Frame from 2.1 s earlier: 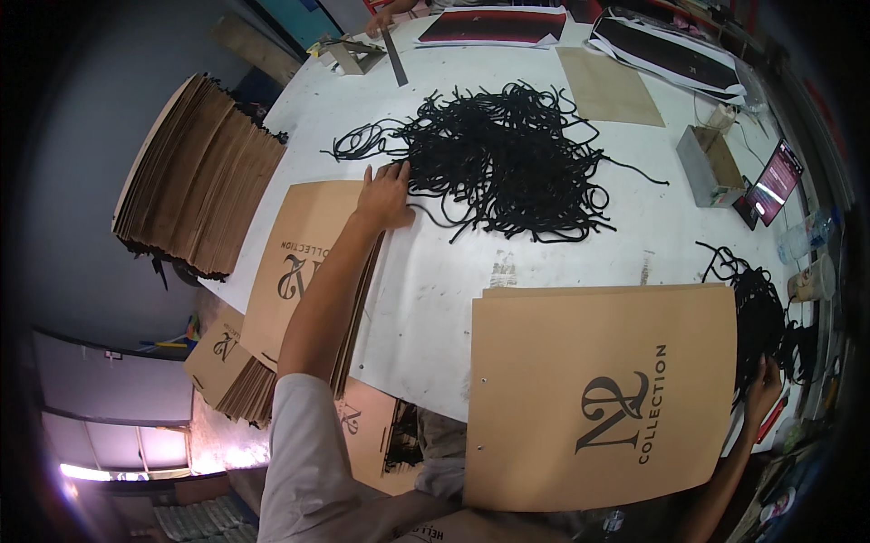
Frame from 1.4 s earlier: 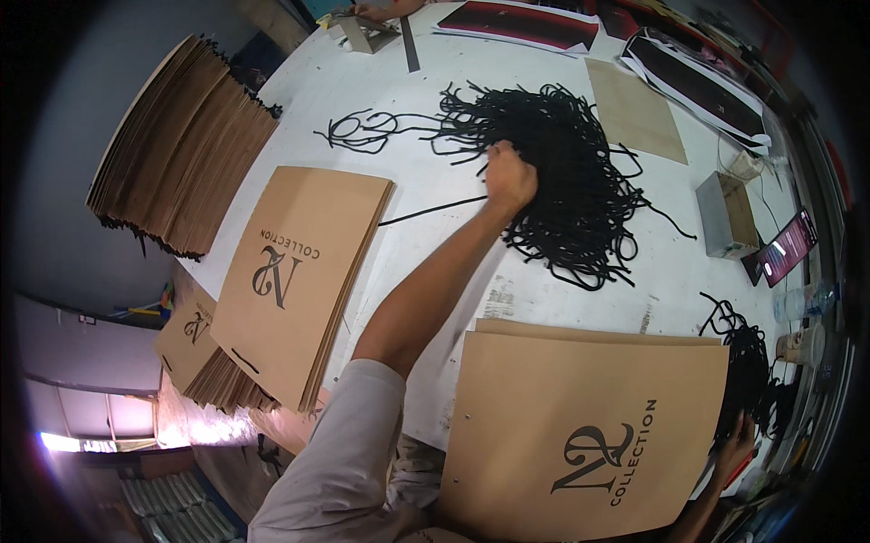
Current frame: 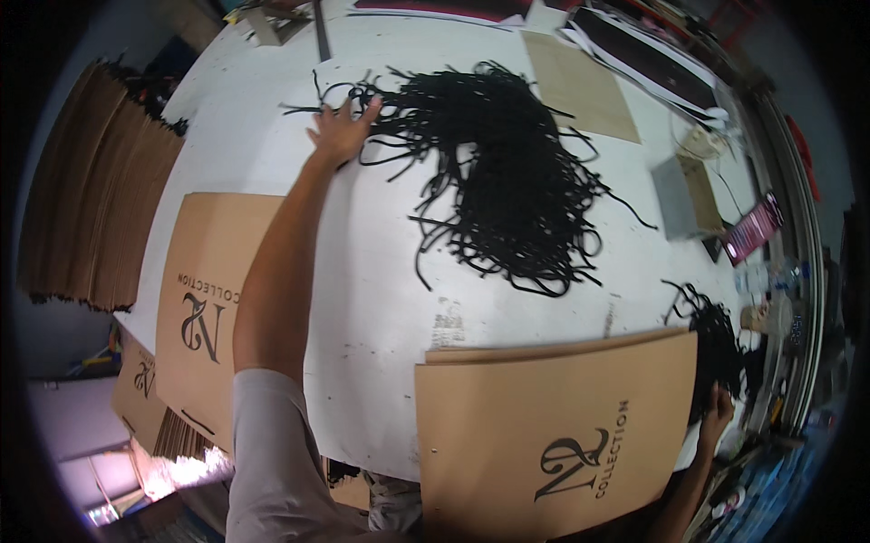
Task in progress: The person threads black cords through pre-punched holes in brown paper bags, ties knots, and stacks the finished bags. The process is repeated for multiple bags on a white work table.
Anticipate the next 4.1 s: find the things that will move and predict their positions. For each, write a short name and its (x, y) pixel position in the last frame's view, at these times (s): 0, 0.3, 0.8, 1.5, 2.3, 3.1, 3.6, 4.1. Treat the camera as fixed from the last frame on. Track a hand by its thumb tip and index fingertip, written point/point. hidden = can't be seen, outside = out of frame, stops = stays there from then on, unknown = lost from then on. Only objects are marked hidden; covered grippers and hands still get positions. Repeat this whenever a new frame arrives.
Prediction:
brown paper bag with logo: (564, 441) (564, 441) (564, 441) (555, 448) (562, 452) (554, 481) (562, 458) (553, 468)
black cord: hidden (727, 391) (576, 434) (493, 467) (495, 476) (532, 502) (511, 486) (489, 468)
left hand: (382, 104)/(345, 99) (480, 134)/(437, 92) (406, 422)/(397, 396) (453, 472)/(432, 443) (441, 464)/(452, 441) (419, 489)/(435, 463) (439, 467)/(436, 421) (426, 456)/(423, 448)
right hand: (715, 388)/(708, 398) (731, 385)/(731, 386) (593, 444)/(597, 440) (502, 470)/(504, 472) (482, 473)/(481, 471) (448, 484)/(440, 483) (420, 519)/(409, 521) (446, 458)/(444, 457)

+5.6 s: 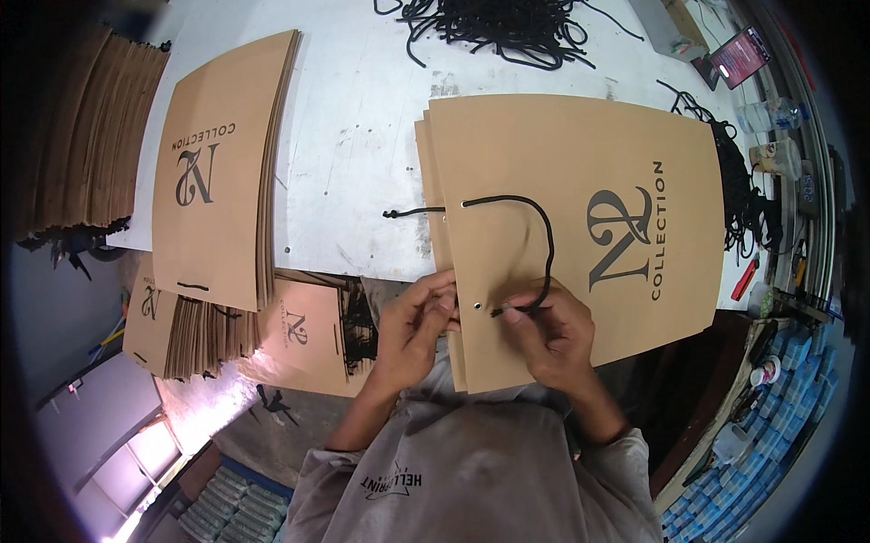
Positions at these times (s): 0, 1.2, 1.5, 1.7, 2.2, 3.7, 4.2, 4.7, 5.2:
brown paper bag with logo: (582, 233) (589, 224) (589, 224) (589, 224) (589, 224) (705, 110) (577, 249) (565, 261) (561, 259)
black cord: (537, 209) (518, 234) (477, 242) (479, 243) (477, 233) hidden hidden hidden hidden
black cord: hidden hidden hidden hidden hidden (720, 242) (731, 245) (531, 261) (556, 289)
left hand: (455, 307)/(453, 267) (407, 296)/(399, 267) (424, 322)/(419, 294) (465, 316)/(466, 287) (444, 297)/(437, 282) (60, 221)/(100, 152) (386, 173)/(351, 141) (416, 248)/(392, 222) (421, 256)/(418, 222)
right hand: (511, 312)/(511, 302) (503, 301)/(521, 285) (454, 324)/(451, 311) (452, 342)/(445, 338) (473, 299)/(470, 292) (717, 240)/(716, 244) (725, 240)/(725, 252) (492, 254)/(489, 242) (443, 250)/(443, 244)

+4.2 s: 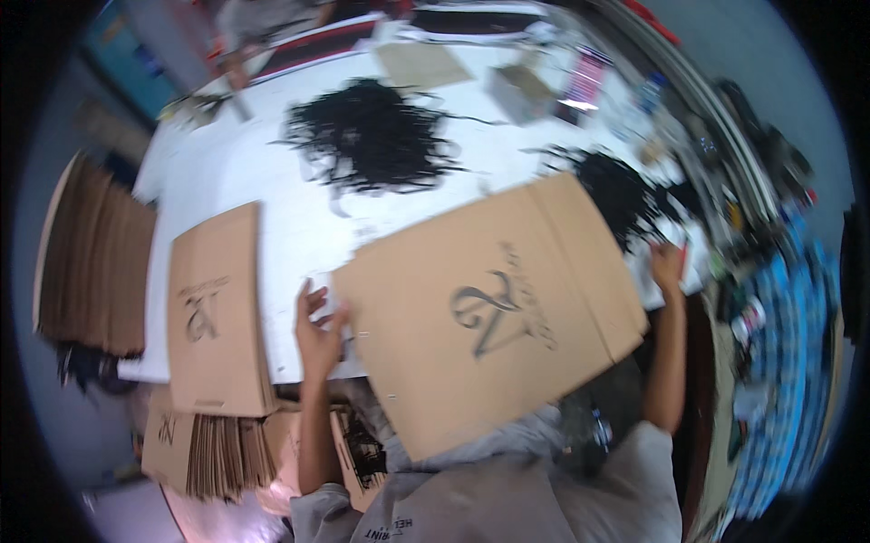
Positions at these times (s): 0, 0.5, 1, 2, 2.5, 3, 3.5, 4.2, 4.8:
brown paper bag with logo: (487, 312) (474, 323) (467, 322) (471, 324) (461, 329) (460, 328) (459, 323) (454, 310) (452, 310)
black cord: (658, 244) (441, 329) (466, 343) (424, 346) (428, 357) (362, 364) (413, 335) (414, 327) (415, 347)
left hand: (338, 300)/(310, 281) (370, 349)/(351, 335) (374, 353)/(366, 329) (374, 369)/(367, 347) (355, 360)/(344, 356) (346, 371)/(347, 365) (329, 382)/(313, 372) (383, 394)/(385, 369) (335, 402)/(326, 386)
right hand: (650, 244)/(656, 253) (413, 333)/(409, 326) (384, 342)/(382, 337) (364, 378)/(355, 380) (372, 358)/(366, 355) (369, 366)/(363, 358) (446, 356)/(444, 336) (415, 390)/(417, 383) (425, 386)/(429, 364)

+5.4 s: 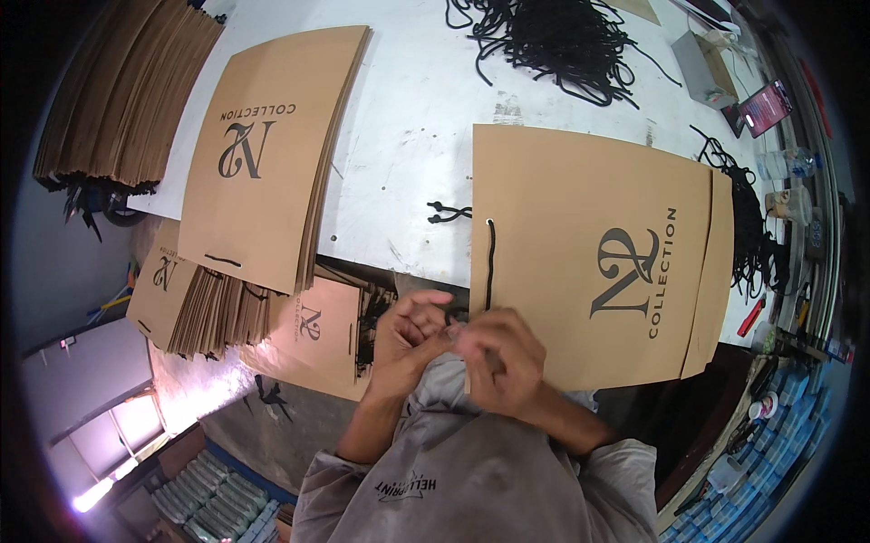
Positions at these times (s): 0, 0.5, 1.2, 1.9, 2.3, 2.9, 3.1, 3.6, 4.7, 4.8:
brown paper bag with logo: (601, 258) (601, 258) (596, 264) (232, 128) (237, 155) (262, 167) (262, 160) (265, 152) stops
black cord: (491, 263) (489, 257) (475, 256) (179, 356) (215, 268) (225, 274) (221, 266) stops
black cord: hidden hidden hidden hidden hidden hidden (743, 258) (691, 254) (556, 251) (553, 242)
left hand: (453, 326)/(448, 296) (447, 315)/(449, 306) (389, 334)/(385, 323) (171, 356)/(169, 349) (215, 283)/(215, 279) (227, 284)/(226, 283) (224, 278)/(223, 274) (388, 242)/(386, 225) (488, 256)/(492, 233) (434, 243)/(436, 229)
right hand: (462, 337)/(461, 330) (476, 318)/(471, 313) (457, 342)/(461, 314) (693, 313)/(727, 291) (720, 287)/(731, 273) (733, 247)/(740, 248) (745, 254)/(745, 256) (671, 244)/(670, 230) (538, 250)/(537, 230) (551, 248)/(552, 228)

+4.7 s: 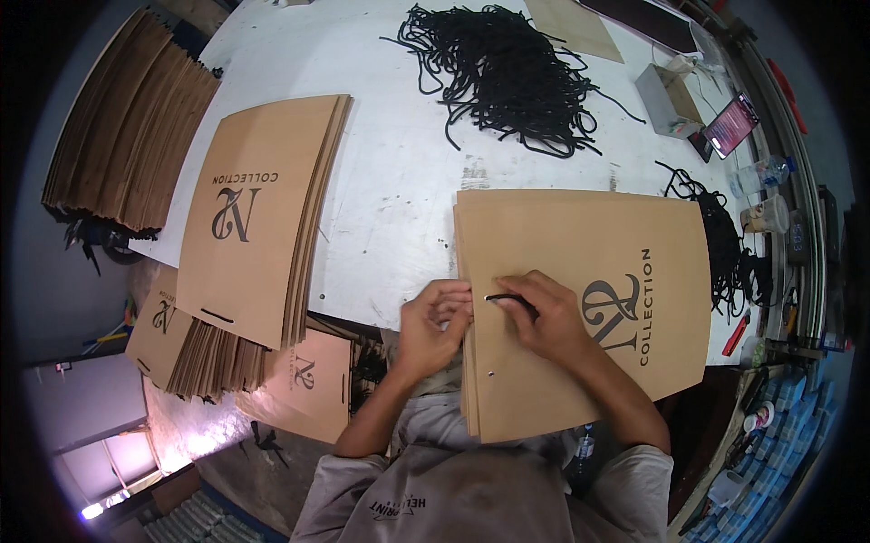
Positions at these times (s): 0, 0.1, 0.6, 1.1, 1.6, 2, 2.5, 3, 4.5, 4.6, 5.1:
black cord: (522, 301) (518, 293) (535, 314) (529, 312) (463, 304) (500, 281) (520, 277) (523, 287) (492, 305) stops
left hand: (462, 309)/(464, 288) (412, 299)/(413, 286) (441, 317)/(451, 310) (440, 305)/(434, 312) (452, 303)/(457, 297) (401, 307)/(386, 288) (468, 347)/(458, 316) (471, 362)/(470, 318) (468, 366)/(479, 341) (469, 367)/(483, 334) (465, 363)/(472, 337)
right hand: (504, 301)/(502, 284) (518, 299)/(518, 281) (473, 348)/(454, 342) (465, 312)/(462, 304) (481, 295)/(476, 292) (488, 356)/(485, 322) (529, 368)/(530, 356) (498, 357)/(494, 355) (468, 409)/(459, 402) (461, 429)/(447, 420) (470, 388)/(463, 382)

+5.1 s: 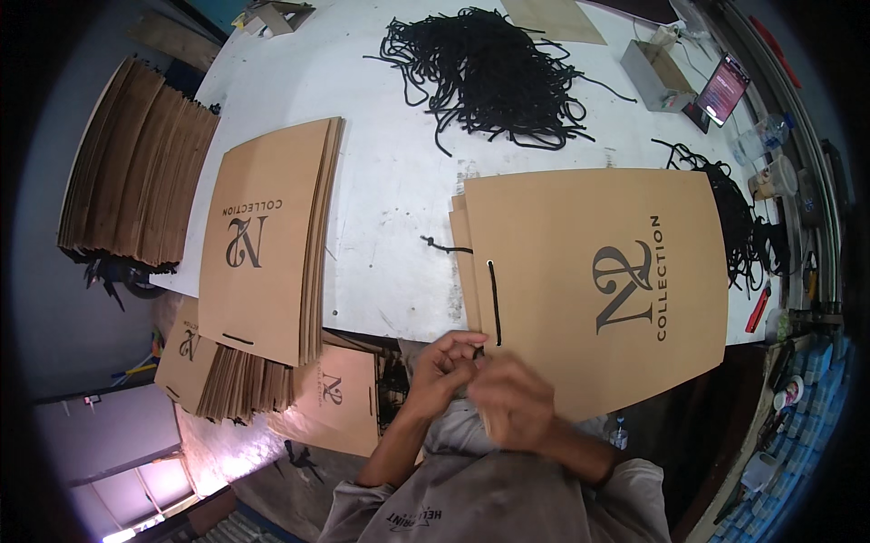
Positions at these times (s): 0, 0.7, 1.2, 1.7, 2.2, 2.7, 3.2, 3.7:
brown paper bag with logo: (601, 288) (594, 290) (598, 290) (607, 287) (635, 227) (601, 291) (591, 308) (589, 309)
black cord: (496, 301) (489, 293) (485, 291) (483, 301) hidden hidden hidden (479, 405)
black cord: hidden hidden hidden hidden hidden hidden (727, 289) (574, 292)
left hand: (477, 365)/(482, 339) (468, 352)/(473, 345) (431, 382)/(433, 378) (419, 332)/(415, 318) (351, 289)/(346, 276) (396, 281)/(395, 278) (447, 308)/(445, 294) (490, 330)/(484, 294)
right hand: (480, 390)/(470, 384) (486, 346)/(481, 345) (474, 352)/(472, 347) (587, 224)/(605, 162) (677, 397)/(687, 380) (703, 304)/(714, 294) (729, 296)/(725, 285) (510, 315)/(513, 307)

